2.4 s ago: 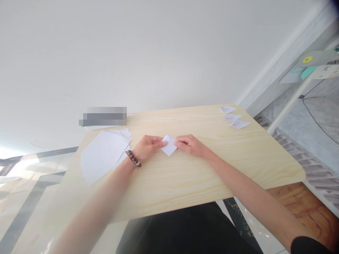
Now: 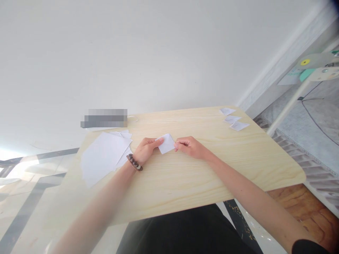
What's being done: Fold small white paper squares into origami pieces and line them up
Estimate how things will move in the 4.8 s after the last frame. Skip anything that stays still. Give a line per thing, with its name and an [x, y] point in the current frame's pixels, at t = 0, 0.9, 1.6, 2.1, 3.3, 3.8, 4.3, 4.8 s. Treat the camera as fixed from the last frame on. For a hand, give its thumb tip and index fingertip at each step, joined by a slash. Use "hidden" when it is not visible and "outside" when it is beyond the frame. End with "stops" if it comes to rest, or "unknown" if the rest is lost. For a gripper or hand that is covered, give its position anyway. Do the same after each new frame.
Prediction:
left hand: [164, 139]/[165, 150] [168, 146]/[164, 153] [164, 138]/[166, 141] [167, 146]/[167, 146] [166, 141]/[165, 141] [167, 143]/[167, 142] [164, 145]/[166, 145] [165, 144]/[167, 146]
right hand: [176, 146]/[177, 153] [175, 150]/[174, 153] [175, 150]/[174, 155] [174, 144]/[175, 147] [175, 142]/[176, 149] [177, 141]/[175, 139] [174, 147]/[172, 145] [175, 142]/[174, 144]

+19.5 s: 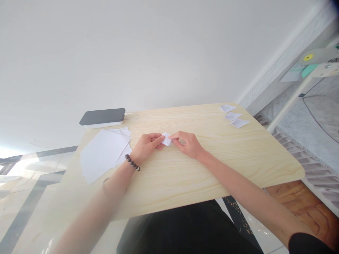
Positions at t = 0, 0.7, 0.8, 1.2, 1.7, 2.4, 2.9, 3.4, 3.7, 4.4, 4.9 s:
left hand: [165, 137]/[168, 138] [167, 140]/[168, 139] [167, 139]/[167, 139] [167, 138]/[168, 139] [168, 139]/[168, 140] [167, 143]/[167, 140] [168, 145]/[167, 140] [167, 146]/[167, 140] [167, 146]/[167, 140] [168, 143]/[167, 141] [165, 143]/[166, 141]

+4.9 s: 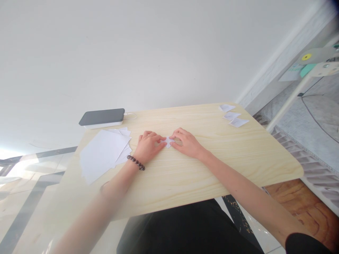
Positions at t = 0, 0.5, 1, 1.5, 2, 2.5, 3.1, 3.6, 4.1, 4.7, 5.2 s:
left hand: [165, 143]/[166, 141] [164, 141]/[166, 141] [169, 145]/[167, 138] [169, 145]/[166, 138] [168, 144]/[163, 143] [164, 141]/[160, 140] [165, 142]/[160, 143] [164, 142]/[159, 142] [165, 142]/[164, 135] [165, 138]/[167, 139] [167, 139]/[168, 140]

